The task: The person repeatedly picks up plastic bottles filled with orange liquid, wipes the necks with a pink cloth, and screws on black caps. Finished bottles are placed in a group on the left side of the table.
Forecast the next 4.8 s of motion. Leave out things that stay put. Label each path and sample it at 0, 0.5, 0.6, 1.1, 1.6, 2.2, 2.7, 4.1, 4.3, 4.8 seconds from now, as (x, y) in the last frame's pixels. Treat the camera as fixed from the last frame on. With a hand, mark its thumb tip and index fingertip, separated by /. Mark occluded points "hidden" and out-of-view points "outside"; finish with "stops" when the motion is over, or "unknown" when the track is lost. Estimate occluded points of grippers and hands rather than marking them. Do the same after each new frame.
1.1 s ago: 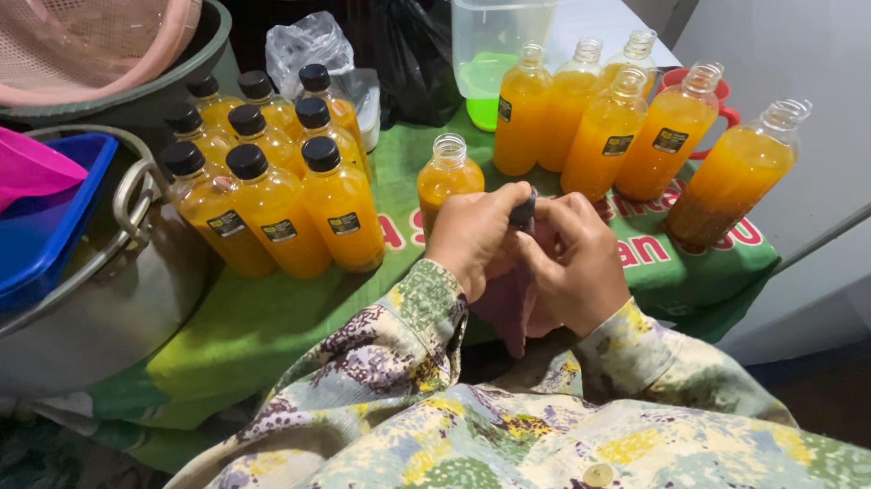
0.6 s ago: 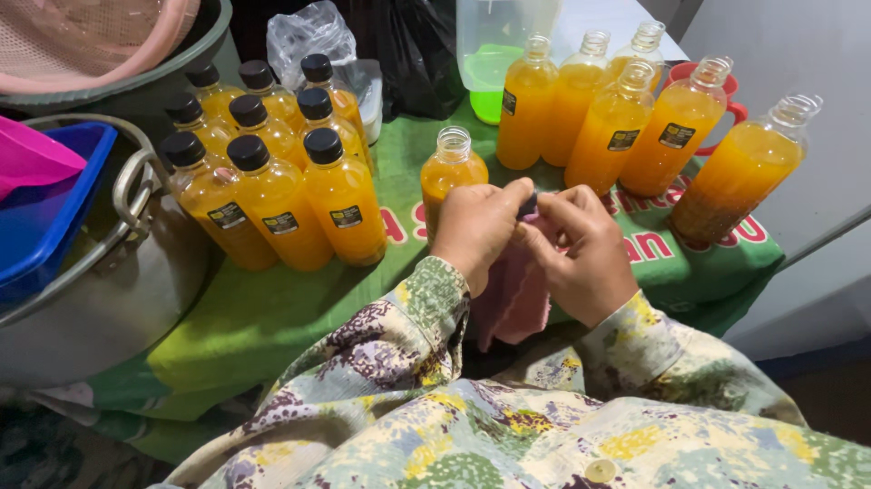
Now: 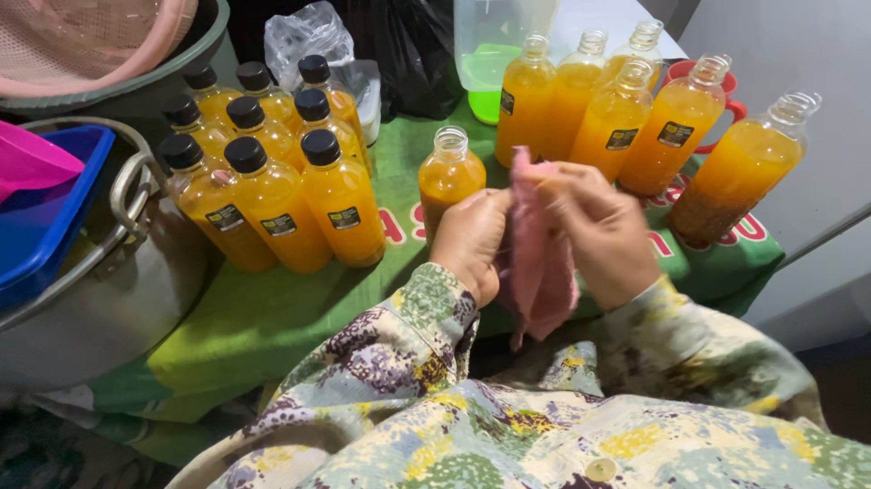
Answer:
black bottle cap: hidden hidden hidden (530, 196) (510, 176) (462, 121) (461, 136) (475, 135) stops
pink cloth: (538, 255) (537, 267) (540, 270) (631, 170) (623, 196) stops
left hand: (513, 187)/(524, 193) (532, 194)/(548, 189) (524, 187)/(544, 190) (507, 180)/(524, 192) (481, 165)/(501, 170) (433, 124)/(439, 112) (451, 124)/(447, 132) (507, 211)/(479, 134) (491, 185)/(476, 144) (489, 193)/(484, 149)
right hand: (560, 192)/(541, 173) (564, 185)/(538, 185) (565, 179)/(543, 178) (659, 128)/(660, 116) (567, 179)/(567, 147) (464, 146)/(460, 98) (464, 155)/(456, 115) (453, 157)/(470, 117) (459, 155)/(457, 120) (478, 149)/(460, 121)

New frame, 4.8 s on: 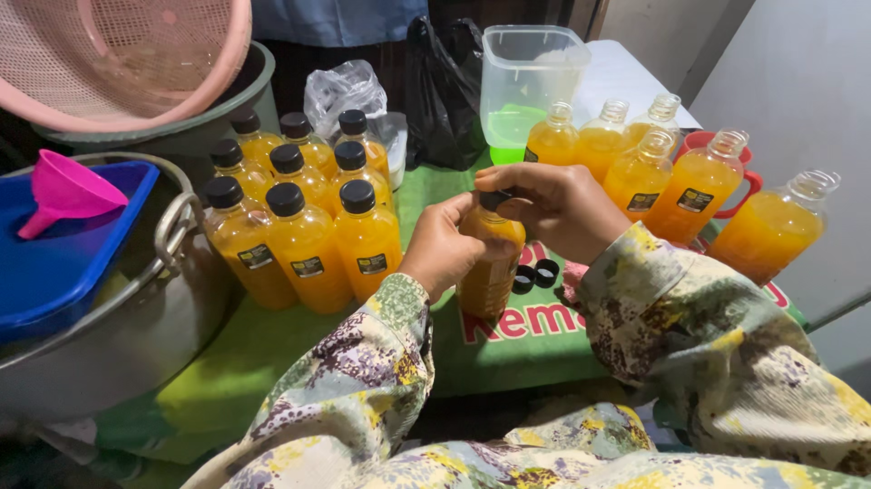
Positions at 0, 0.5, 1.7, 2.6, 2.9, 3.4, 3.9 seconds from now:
plastic bottle of orange liquid: (490, 264) (482, 273) (482, 277) (487, 262) (475, 242) (433, 193) (423, 182)
black bottle cap: (494, 197) (501, 201) (494, 197) (494, 201) (479, 181) (440, 141) (429, 132)
left hand: (511, 250)/(506, 208) (508, 253)/(513, 204) (508, 249)/(505, 203) (487, 356)/(436, 276) (491, 351)/(440, 278) (485, 351)/(441, 298) (473, 346)/(444, 299)
right hand: (502, 209)/(486, 183) (466, 224)/(509, 189) (489, 217)/(497, 172) (498, 300)/(505, 260) (489, 283)/(498, 243) (442, 234)/(466, 203) (429, 233)/(455, 191)

